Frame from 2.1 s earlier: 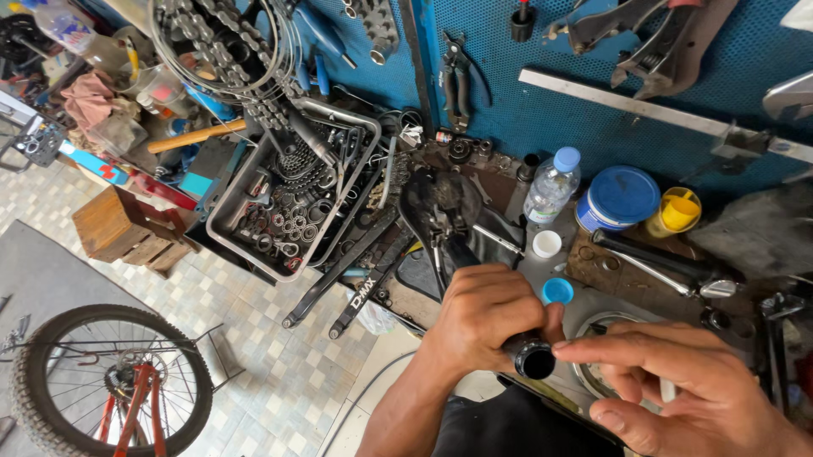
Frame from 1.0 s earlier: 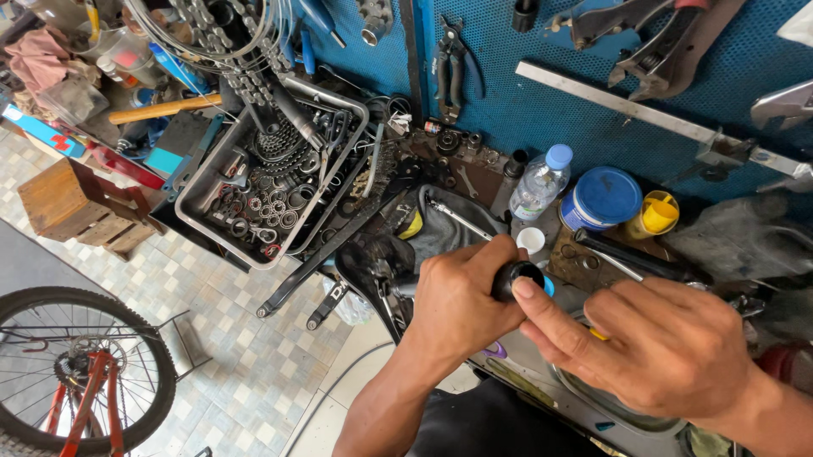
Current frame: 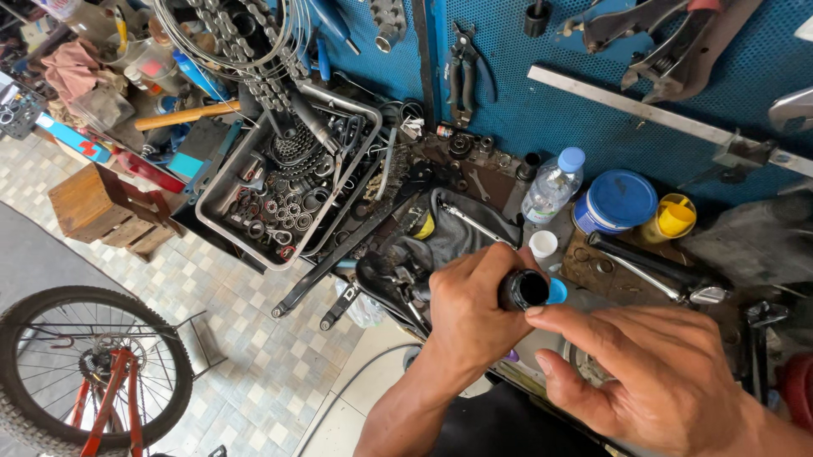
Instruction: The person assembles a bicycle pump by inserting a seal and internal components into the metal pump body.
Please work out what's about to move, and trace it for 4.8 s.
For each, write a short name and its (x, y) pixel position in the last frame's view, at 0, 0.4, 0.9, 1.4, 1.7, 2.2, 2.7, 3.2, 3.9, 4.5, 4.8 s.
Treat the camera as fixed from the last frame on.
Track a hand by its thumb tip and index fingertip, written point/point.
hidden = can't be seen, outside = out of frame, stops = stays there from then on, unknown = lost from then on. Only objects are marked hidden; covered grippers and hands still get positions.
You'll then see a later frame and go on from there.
black metal tube with saddle attached: (457, 279) (464, 276) (460, 265) (473, 261) (475, 261) (489, 266) (493, 277) (496, 275) (473, 248) (481, 291) (490, 278)
small black seal ring: hidden hidden hidden hidden hidden hidden (576, 303) (587, 310) (611, 272) (582, 261) (581, 262)
left hand: (548, 271)/(518, 279) (534, 258)/(511, 291) (538, 268)/(512, 300) (548, 264)/(520, 289) (521, 244)/(504, 259) (538, 260)/(517, 276) (574, 305)/(568, 286) (590, 316)/(576, 290) (565, 273)/(574, 248) (558, 267)/(562, 244) (589, 281)/(598, 237)
right hand: (544, 357)/(541, 305) (549, 369)/(539, 329) (566, 356)/(556, 318) (571, 337)/(569, 288) (584, 270)/(589, 248) (509, 334)/(509, 318) (575, 331)/(585, 301) (580, 335)/(600, 325) (598, 304)/(609, 288) (579, 279)/(593, 272) (578, 280)/(595, 275)

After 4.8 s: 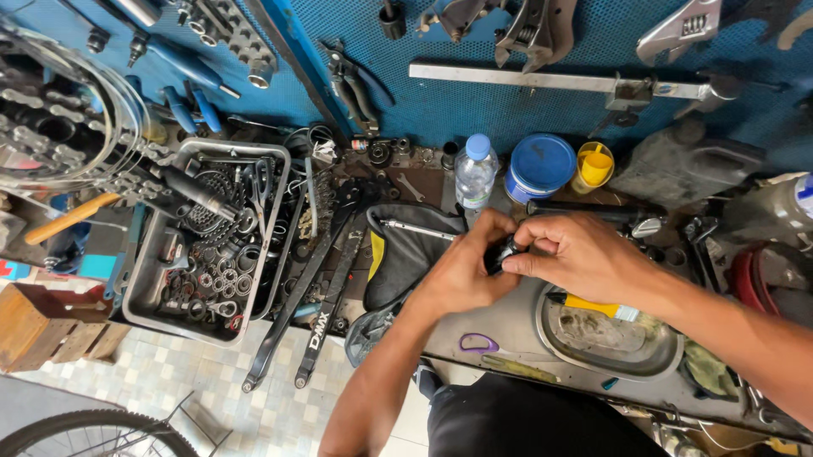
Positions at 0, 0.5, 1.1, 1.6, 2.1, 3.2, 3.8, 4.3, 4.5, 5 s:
black metal tube with saddle attached: (426, 298) (446, 303) (449, 297) (448, 308) (462, 313) (478, 336) (473, 335) (460, 334) (456, 334) (452, 337)
small black seal ring: (508, 250) (543, 271) (535, 261) hidden hidden hidden hidden hidden hidden (572, 360)
left hand: (518, 271)/(513, 226) (547, 289)/(544, 258) (556, 279)/(524, 253) (555, 286)/(545, 258) (604, 325)/(594, 306) (610, 369)/(604, 348) (600, 376)/(592, 348) (577, 370)/(573, 353) (579, 376)/(572, 356) (566, 378)/(563, 345)
right hand: (510, 271)/(526, 257) (546, 282)/(554, 283) (580, 296)/(603, 271) (562, 339)/(584, 319) (614, 369)/(620, 357) (628, 357)/(627, 376) (604, 408)/(614, 400) (608, 423)/(606, 407) (603, 424)/(603, 411) (644, 407)/(627, 377)

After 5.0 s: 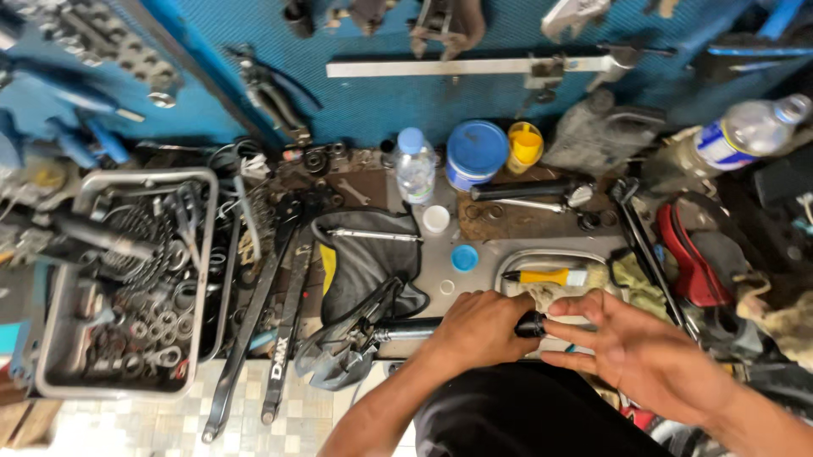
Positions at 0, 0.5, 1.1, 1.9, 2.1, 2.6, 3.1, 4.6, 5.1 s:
black metal tube with saddle attached: (419, 329) (427, 339) (431, 347) (403, 326) (393, 331) (391, 332) (391, 330) (380, 317) (385, 317)
small black seal ring: (537, 325) (545, 326) (554, 338) (509, 323) (500, 326) hidden hidden (471, 295) (478, 279)
left hand: (535, 343)/(527, 312) (525, 328)/(524, 317) (531, 343)/(533, 335) (502, 340)/(512, 308) (498, 346)/(500, 319) (504, 336)/(493, 314) (510, 355)/(505, 324) (475, 297)/(466, 279) (486, 276)/(469, 265)
right hand: (609, 355)/(589, 330) (588, 294)/(579, 298) (576, 330)/(577, 324) (571, 378)/(578, 370) (553, 375)/(550, 362) (540, 380)/(525, 368) (543, 389)/(532, 375) (475, 322)/(474, 295) (473, 303)/(484, 285)

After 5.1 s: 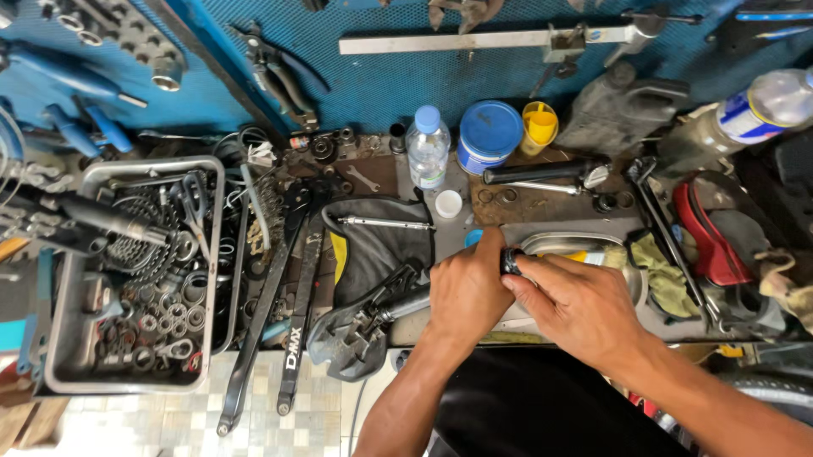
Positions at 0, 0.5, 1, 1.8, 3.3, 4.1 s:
black metal tube with saddle attached: (413, 303) (408, 305) (386, 298) (373, 318) stops
small black seal ring: (511, 261) (534, 253) (504, 247) (463, 275) (456, 270) (474, 259)
left hand: (515, 259)/(498, 249) (520, 257)/(496, 245) (472, 277)/(462, 229) (462, 300)/(447, 257) (464, 285)/(448, 264) (468, 284)/(461, 263)
right hand: (507, 287)/(517, 268) (531, 267)/(522, 267) (514, 290)/(485, 262) (491, 298)/(480, 270) (467, 257)/(461, 276) (490, 238)/(474, 266)

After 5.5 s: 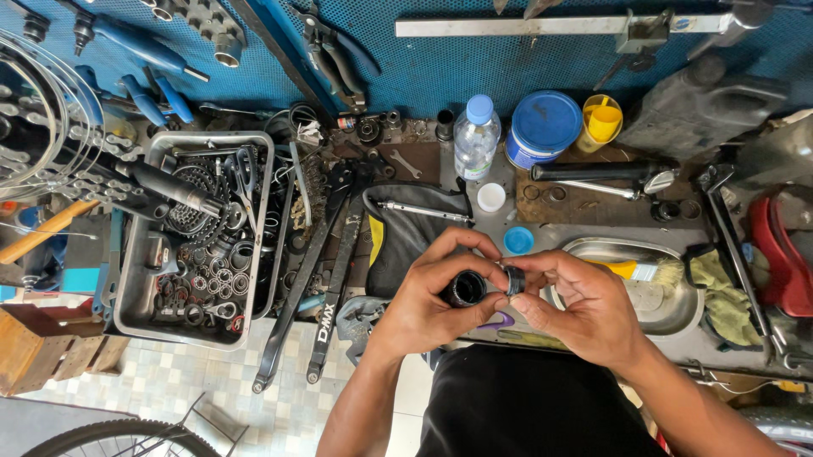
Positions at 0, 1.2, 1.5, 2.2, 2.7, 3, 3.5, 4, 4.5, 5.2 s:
small black seal ring: (513, 279) (489, 281) (490, 285) (490, 291) (494, 295) (497, 293) (500, 293) (494, 298) (488, 304) (491, 298)
left hand: (502, 308)/(502, 286) (497, 302)/(482, 278) (497, 305)/(481, 283) (495, 311)/(482, 287) (492, 315)/(483, 291) (493, 314)/(484, 288) (493, 314)/(489, 283) (504, 315)/(500, 278) (500, 318)/(495, 282) (504, 313)/(488, 284)
right hand: (522, 310)/(513, 265) (513, 304)/(484, 264) (515, 308)/(486, 265) (520, 315)/(478, 270) (516, 317)/(492, 281) (523, 317)/(498, 284) (521, 317)/(501, 285) (523, 317)/(503, 291) (511, 326)/(488, 296) (515, 322)/(502, 296)

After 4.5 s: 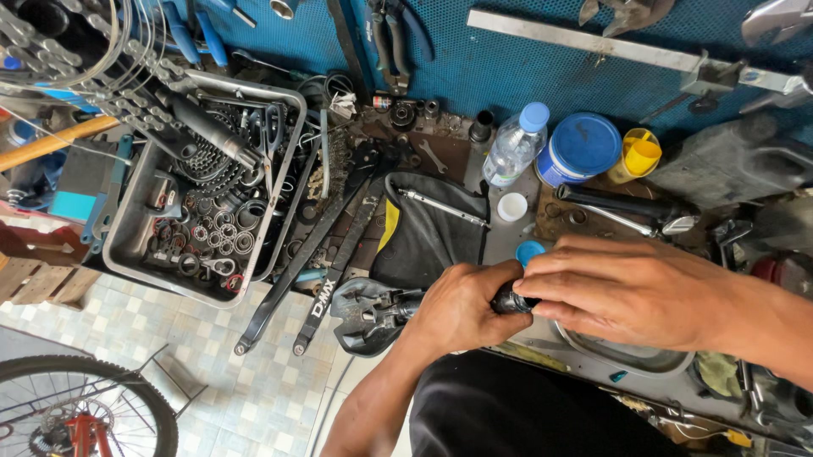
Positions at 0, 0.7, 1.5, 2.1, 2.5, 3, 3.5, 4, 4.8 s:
small black seal ring: (526, 298) (522, 294) (550, 277) (578, 285) (601, 292) (635, 302) hidden hidden (670, 251)
right hand: (545, 324)/(528, 290) (543, 322)/(535, 294) (573, 307)/(559, 285) (621, 345)/(611, 330) (615, 348)/(594, 331) (641, 299)/(624, 304) (600, 378)/(604, 345) (612, 342)/(615, 320) (724, 291)/(649, 262)

